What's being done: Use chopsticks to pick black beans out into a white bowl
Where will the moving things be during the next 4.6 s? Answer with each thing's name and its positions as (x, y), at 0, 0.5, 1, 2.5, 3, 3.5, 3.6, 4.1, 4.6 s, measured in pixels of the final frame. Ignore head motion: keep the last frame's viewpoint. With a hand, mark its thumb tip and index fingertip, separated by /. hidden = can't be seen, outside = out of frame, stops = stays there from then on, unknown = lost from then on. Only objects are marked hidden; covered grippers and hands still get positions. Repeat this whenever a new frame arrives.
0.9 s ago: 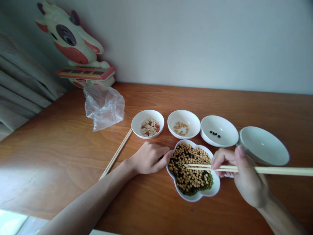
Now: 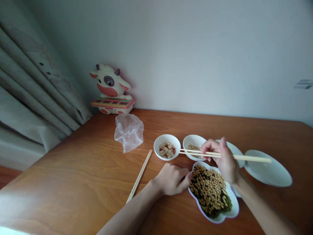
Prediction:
pair of wooden chopsticks: (223, 155) (270, 199) outside outside outside outside outside (263, 176) (285, 220)
right hand: (222, 137)/(203, 154) (272, 184)/(252, 194) outside/(265, 233) outside/(262, 230) outside/(260, 221) (309, 225)/(262, 224) outside/(267, 227) (287, 163)/(243, 168) outside/(263, 212)

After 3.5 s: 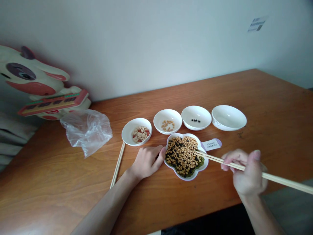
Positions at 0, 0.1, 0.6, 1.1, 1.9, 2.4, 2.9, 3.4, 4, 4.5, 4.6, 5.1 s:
pair of wooden chopsticks: (245, 169) (243, 168) (221, 127) (241, 156) (237, 161) (237, 161) (237, 160) (237, 160) (236, 160) (227, 161) stops
right hand: (257, 153)/(226, 166) (264, 155)/(229, 166) (238, 107)/(205, 127) (261, 141)/(226, 156) (252, 147)/(221, 163) (254, 147)/(221, 163) (254, 146)/(222, 162) (253, 145)/(222, 163) (253, 145)/(220, 163) (230, 147)/(211, 162) (229, 149)/(211, 164) (223, 149)/(211, 164)

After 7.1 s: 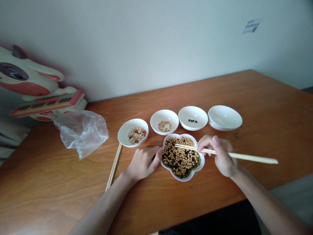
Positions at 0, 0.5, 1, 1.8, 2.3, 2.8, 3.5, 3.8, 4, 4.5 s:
pair of wooden chopsticks: (220, 153) (231, 168) (223, 161) (222, 154) (221, 155) (223, 156) (222, 165) (221, 165) (221, 166) (227, 160)
right hand: (214, 139)/(199, 154) (240, 154)/(209, 165) (228, 145)/(201, 159) (227, 136)/(205, 156) (225, 137)/(203, 157) (224, 137)/(205, 158) (211, 149)/(202, 163) (209, 150)/(198, 160) (209, 151)/(198, 161) (227, 142)/(204, 159)

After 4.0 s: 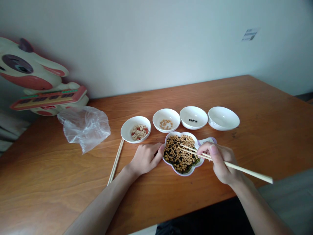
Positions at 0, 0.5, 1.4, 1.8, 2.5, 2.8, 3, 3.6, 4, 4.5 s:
pair of wooden chopsticks: (220, 161) (225, 156) (224, 161) (227, 142) (235, 152) (233, 157) (230, 161) (221, 166) (223, 168) (227, 167)
right hand: (209, 147)/(198, 157) (226, 139)/(204, 156) (225, 146)/(201, 160) (243, 125)/(206, 138) (241, 137)/(217, 145) (242, 146)/(215, 153) (241, 152)/(213, 156) (225, 158)/(207, 160) (236, 163)/(210, 163) (236, 157)/(208, 161)

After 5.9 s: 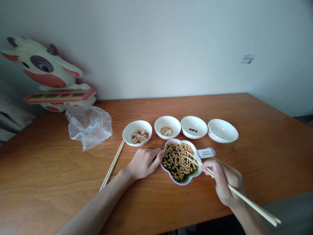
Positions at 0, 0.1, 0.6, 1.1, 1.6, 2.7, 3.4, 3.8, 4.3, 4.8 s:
pair of wooden chopsticks: (224, 183) (224, 181) (226, 172) (226, 169) (224, 171) (224, 173) (222, 173) (222, 172) (224, 172) (211, 129)
right hand: (214, 166)/(203, 171) (216, 164)/(204, 170) (226, 156)/(208, 168) (228, 153)/(211, 165) (233, 156)/(209, 168) (234, 158)/(209, 170) (234, 159)/(207, 170) (230, 157)/(206, 169) (236, 158)/(210, 169) (216, 112)/(195, 129)

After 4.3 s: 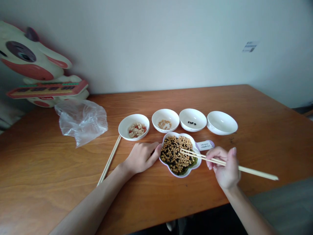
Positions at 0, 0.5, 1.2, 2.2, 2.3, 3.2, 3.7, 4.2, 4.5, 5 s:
pair of wooden chopsticks: (224, 163) (211, 120) (217, 126) (218, 129) (217, 132) (211, 135) (216, 131) (205, 126) (208, 123) (214, 133)
left hand: (161, 148)/(155, 156) (160, 148)/(154, 157) (149, 152)/(142, 159) (150, 148)/(144, 158) stops
right hand: (236, 149)/(209, 161) (218, 102)/(194, 121) (221, 110)/(200, 129) (217, 115)/(198, 137) (213, 117)/(196, 139) (203, 122)/(193, 144) (212, 115)/(197, 138) (195, 121)/(196, 130) (204, 110)/(197, 124) (208, 121)/(198, 144)

